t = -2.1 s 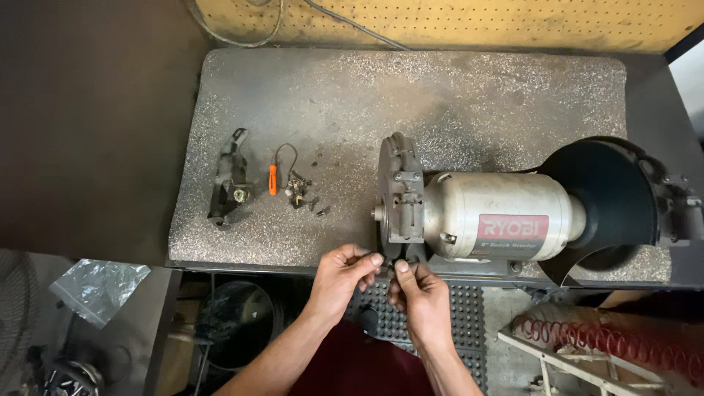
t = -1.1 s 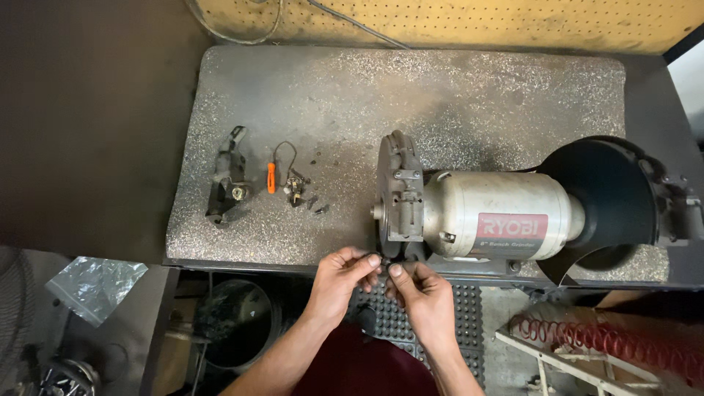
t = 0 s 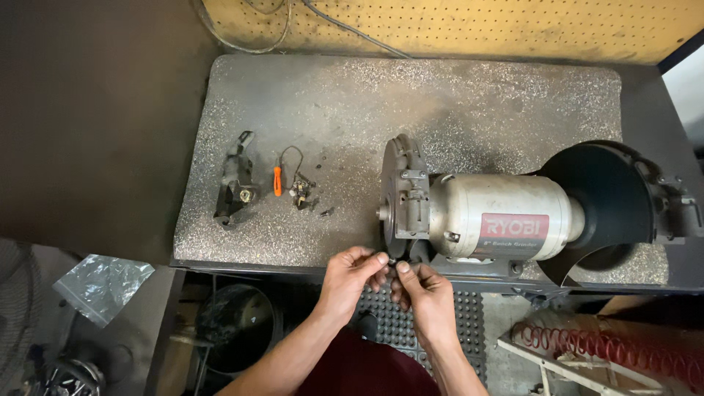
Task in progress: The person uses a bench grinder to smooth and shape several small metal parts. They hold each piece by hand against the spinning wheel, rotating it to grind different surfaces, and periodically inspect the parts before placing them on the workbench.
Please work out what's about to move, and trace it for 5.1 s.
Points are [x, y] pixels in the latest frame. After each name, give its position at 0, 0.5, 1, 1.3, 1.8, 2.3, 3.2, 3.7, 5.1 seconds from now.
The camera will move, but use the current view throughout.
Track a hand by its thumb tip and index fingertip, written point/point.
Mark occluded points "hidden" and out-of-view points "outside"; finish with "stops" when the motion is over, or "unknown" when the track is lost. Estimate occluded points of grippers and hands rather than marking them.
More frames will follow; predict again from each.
right hand: [399, 265]/[398, 286] [395, 270]/[393, 279] [398, 265]/[394, 282] [397, 263]/[395, 281] [404, 263]/[400, 283] [407, 262]/[402, 282] [403, 264]/[405, 280] [401, 264]/[405, 282] [406, 265]/[400, 269]

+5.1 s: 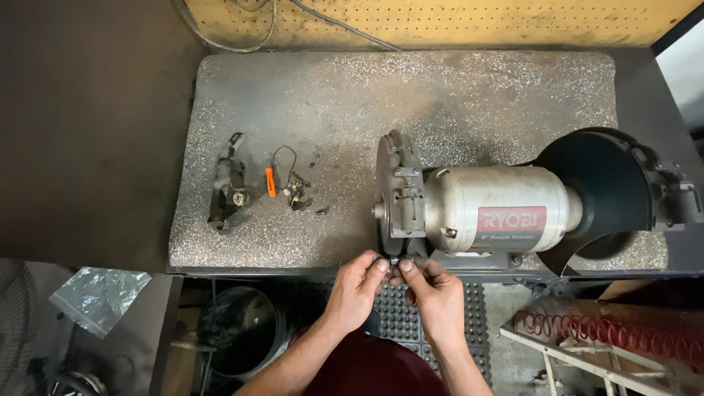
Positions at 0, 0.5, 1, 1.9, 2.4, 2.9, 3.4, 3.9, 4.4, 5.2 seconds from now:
left hand: [384, 264]/[380, 280] [383, 257]/[375, 278] [381, 257]/[373, 272] [387, 264]/[386, 271] [387, 265]/[383, 264] [381, 264]/[383, 270] [385, 263]/[383, 272] [385, 261]/[378, 271] stops
right hand: [404, 264]/[398, 268] [401, 264]/[397, 274] [395, 271]/[394, 271] [396, 267]/[389, 283] [395, 268]/[406, 287] [389, 270]/[399, 290] [394, 266]/[387, 284] [396, 266]/[386, 283] [394, 265]/[384, 287] [388, 266]/[383, 286]

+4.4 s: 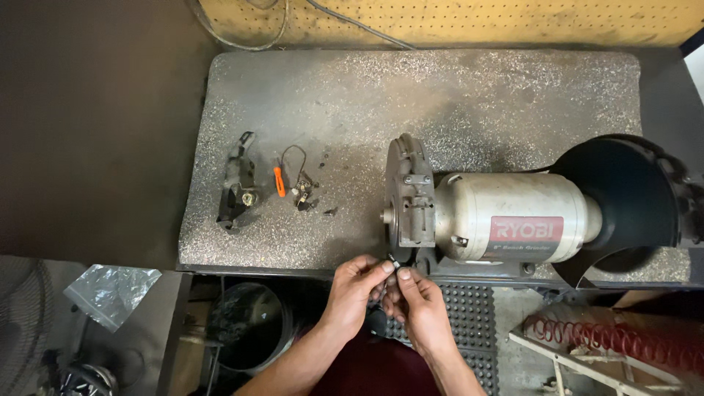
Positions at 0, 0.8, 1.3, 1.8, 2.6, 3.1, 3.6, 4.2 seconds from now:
left hand: [391, 265]/[385, 277] [389, 264]/[385, 271] [392, 268]/[387, 275] [389, 267]/[388, 271] [392, 269]/[388, 278] [395, 279]/[394, 276] [392, 265]/[389, 271] [393, 271]/[388, 282]
right hand: [401, 270]/[391, 292] [395, 271]/[390, 291] [395, 276]/[389, 288] [394, 275]/[392, 287] [399, 278]/[396, 290] [403, 287]/[397, 287] [399, 275]/[398, 277] [400, 280]/[401, 282]

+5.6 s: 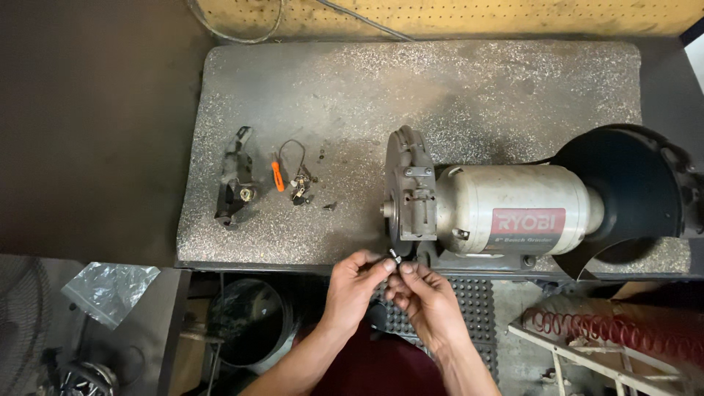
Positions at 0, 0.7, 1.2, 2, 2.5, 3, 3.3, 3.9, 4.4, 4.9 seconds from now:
left hand: [392, 265]/[389, 265] [394, 264]/[392, 270] [394, 265]/[393, 269] [391, 265]/[384, 274] [401, 279]/[399, 268] [396, 276]/[392, 271] [390, 263]/[389, 266] [392, 260]/[386, 263] [390, 261]/[389, 262] [394, 273]/[391, 274]
right hand: [400, 271]/[395, 276] [403, 270]/[400, 276] [404, 271]/[402, 274] [401, 271]/[405, 271] [413, 281]/[408, 274] [406, 278]/[404, 279] [403, 267]/[399, 275] [401, 265]/[398, 271] [401, 267]/[401, 272] [407, 280]/[407, 275]

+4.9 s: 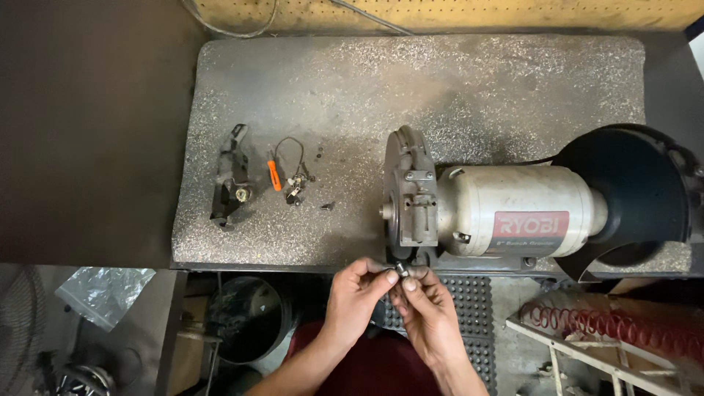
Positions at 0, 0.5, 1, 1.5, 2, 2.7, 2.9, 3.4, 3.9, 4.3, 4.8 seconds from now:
small shiny metal bolt: [401, 271] [396, 275] [405, 268] [389, 274] [387, 278] [405, 286] [402, 288] [350, 289] [211, 348] outside outside
left hand: [394, 276]/[391, 278] [392, 281]/[391, 280] [400, 274]/[398, 276] [384, 278]/[383, 273] [377, 281]/[381, 273] [398, 290]/[400, 300] [399, 293]/[402, 302] [344, 294]/[349, 293] [207, 346]/[221, 332] outside/[97, 366] outside
right hand: [408, 283]/[408, 278] [403, 289]/[408, 282] [407, 280]/[409, 277] [395, 284]/[396, 278] [396, 287]/[400, 274] [415, 293]/[420, 282] [412, 295]/[415, 285] [355, 301]/[366, 276] [199, 363]/[204, 344] outside outside

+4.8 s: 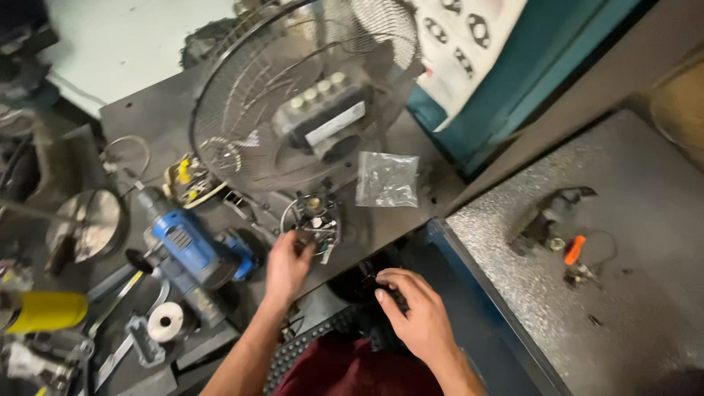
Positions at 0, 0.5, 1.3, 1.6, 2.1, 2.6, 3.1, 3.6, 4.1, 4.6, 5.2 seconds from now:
small shiny metal bolt: [301, 243] [306, 224] [338, 225] hidden hidden hidden hidden hidden hidden hidden hidden
small dark metal part: hidden [594, 279] [582, 282] [602, 296] [643, 392] outside outside outside outside stops
left hand: [314, 247]/[311, 242] [317, 234]/[310, 223] [347, 229]/[344, 226] [409, 251]/[408, 245] [607, 381]/[586, 375] outside outside outside outside outside outside
right hand: [381, 291]/[378, 278] [528, 290]/[528, 285] [575, 290]/[581, 285] [587, 300]/[592, 296] [618, 394]/[625, 388] outside outside outside outside outside outside

